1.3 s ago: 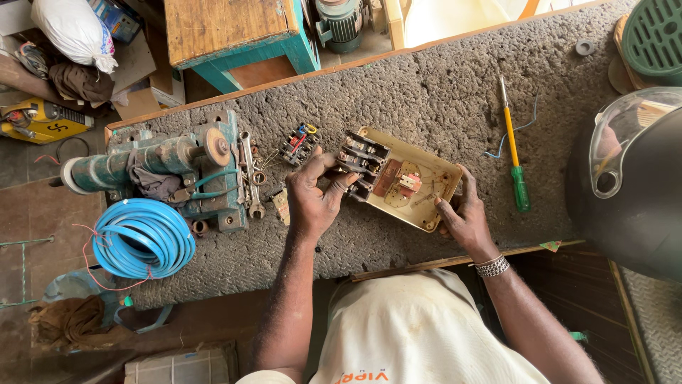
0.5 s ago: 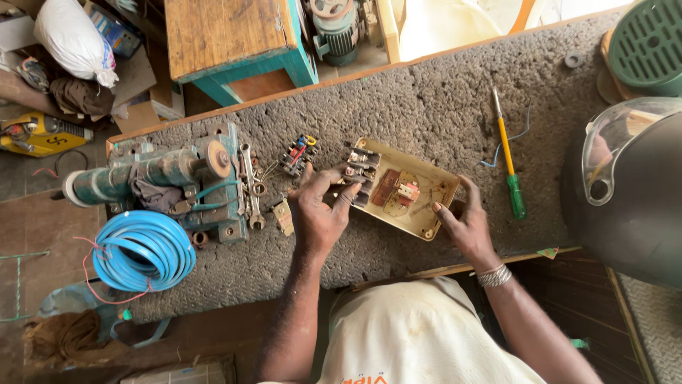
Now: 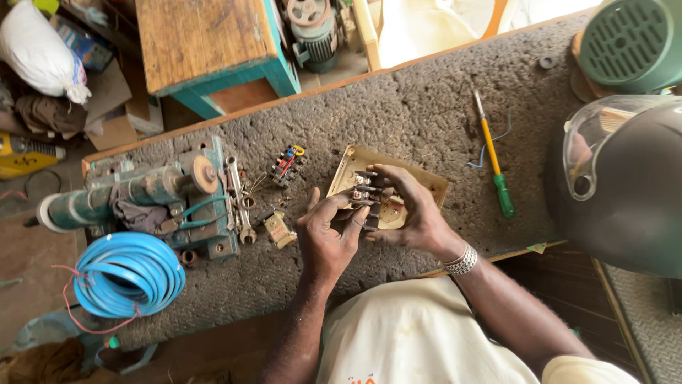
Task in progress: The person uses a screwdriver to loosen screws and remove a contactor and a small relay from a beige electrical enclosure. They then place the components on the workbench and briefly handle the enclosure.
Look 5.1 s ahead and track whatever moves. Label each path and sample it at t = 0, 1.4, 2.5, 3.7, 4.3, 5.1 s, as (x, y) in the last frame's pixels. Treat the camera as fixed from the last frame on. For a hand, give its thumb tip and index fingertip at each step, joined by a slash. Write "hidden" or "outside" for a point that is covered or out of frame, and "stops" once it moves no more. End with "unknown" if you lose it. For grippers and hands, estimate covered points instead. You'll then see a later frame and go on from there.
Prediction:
black contactor block: (365, 198) hidden outside (324, 165) (211, 278) (285, 231)
beige electrical enclosure: (389, 192) (389, 192) (389, 192) (389, 192) (350, 206) (406, 142)
left hand: (366, 208)/(358, 199) outside outside (337, 204)/(308, 133) (216, 306)/(170, 248) (268, 249)/(256, 184)
right hand: (368, 241)/(376, 165) outside outside (503, 291)/(506, 290) (399, 232)/(403, 159) (414, 189)/(434, 126)

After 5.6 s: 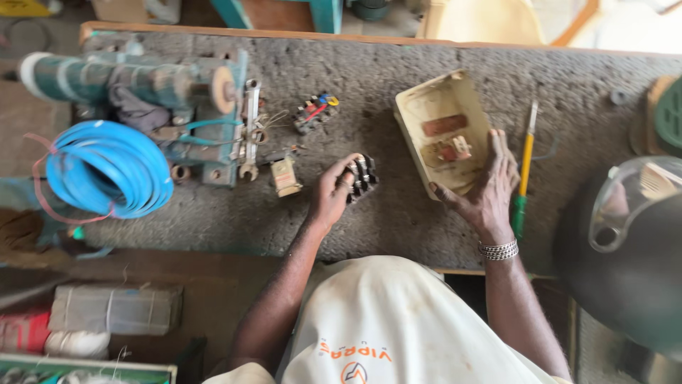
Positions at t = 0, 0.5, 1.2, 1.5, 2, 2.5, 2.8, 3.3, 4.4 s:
black contactor block: (359, 177) (362, 163) (359, 168) (359, 169) (360, 169) (360, 169) (360, 169) (360, 169) (362, 175)
yellow screwdriver with green handle: (525, 171) (525, 171) (525, 171) (525, 171) (525, 171) (525, 171) (532, 177) (535, 192) (533, 196)
reddish-brown insulating plates: (443, 125) (446, 128) (522, 87) (508, 132) stops
thin blue wire piece: (546, 153) (546, 153) (546, 153) (546, 153) (546, 153) (546, 153) (546, 153) (563, 160) (546, 169)
left hand: (354, 173)/(360, 153) (350, 163)/(350, 140) (361, 193)/(343, 147) (362, 192)/(345, 147) (432, 175)/(428, 171) (420, 172)/(416, 177) (426, 177)/(417, 178) (424, 166)/(419, 178) (380, 177)/(380, 155)
right hand: (433, 185)/(493, 131) (469, 133)/(464, 118) (509, 103)/(509, 104) (525, 131)/(529, 126) (455, 175)/(461, 174) (527, 154)/(534, 152) (525, 173)/(532, 177) (508, 171)/(512, 167) (518, 167)/(517, 160)

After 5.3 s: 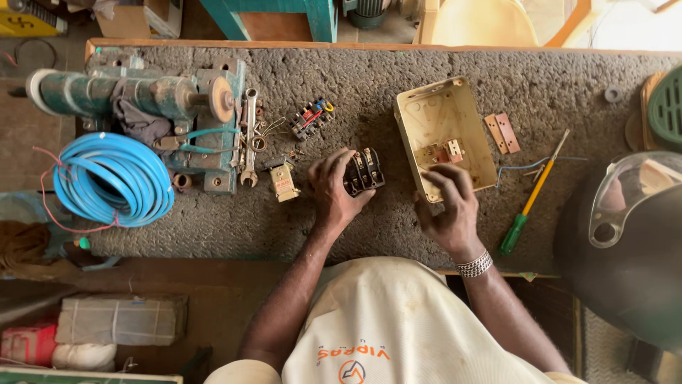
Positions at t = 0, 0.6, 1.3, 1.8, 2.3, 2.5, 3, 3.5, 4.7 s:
black contactor block: (362, 172) (350, 145) (346, 167) (346, 171) (342, 172) (339, 169) (348, 156) (359, 169) (335, 169)
left hand: (372, 191)/(350, 149) (366, 168)/(351, 138) (317, 165)/(363, 157) (315, 169)/(372, 165) (312, 170)/(367, 163) (313, 169)/(362, 156) (355, 174)/(333, 133) (365, 186)/(352, 145) (336, 205)/(345, 136)
right hand: (419, 190)/(427, 168) (421, 193)/(421, 178) (413, 201)/(413, 193) (389, 193)/(387, 184) (388, 194)/(386, 185) (388, 194)/(386, 185) (392, 195)/(388, 186) (392, 199)/(388, 188) (392, 200)/(392, 187)

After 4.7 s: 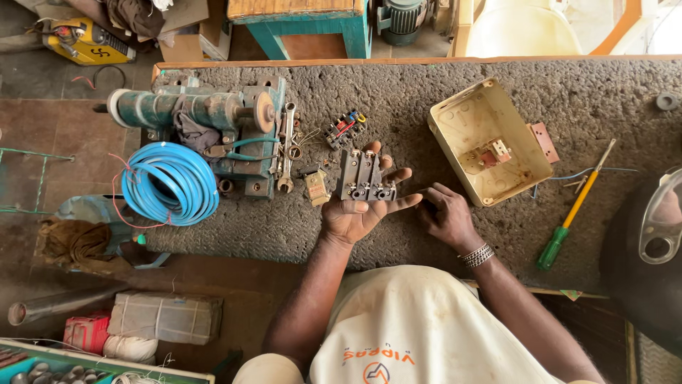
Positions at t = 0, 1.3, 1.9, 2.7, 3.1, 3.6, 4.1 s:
black contactor block: (365, 176) (384, 188) (385, 185) (394, 181) stops
left hand: (366, 209)/(376, 144) (379, 212)/(393, 174) (379, 204)/(392, 177) (384, 194)/(388, 166) stops
right hand: (423, 210)/(423, 197) (422, 197)/(421, 199) (403, 198)/(401, 199) (407, 193)/(405, 199) (402, 199)/(404, 206) stops

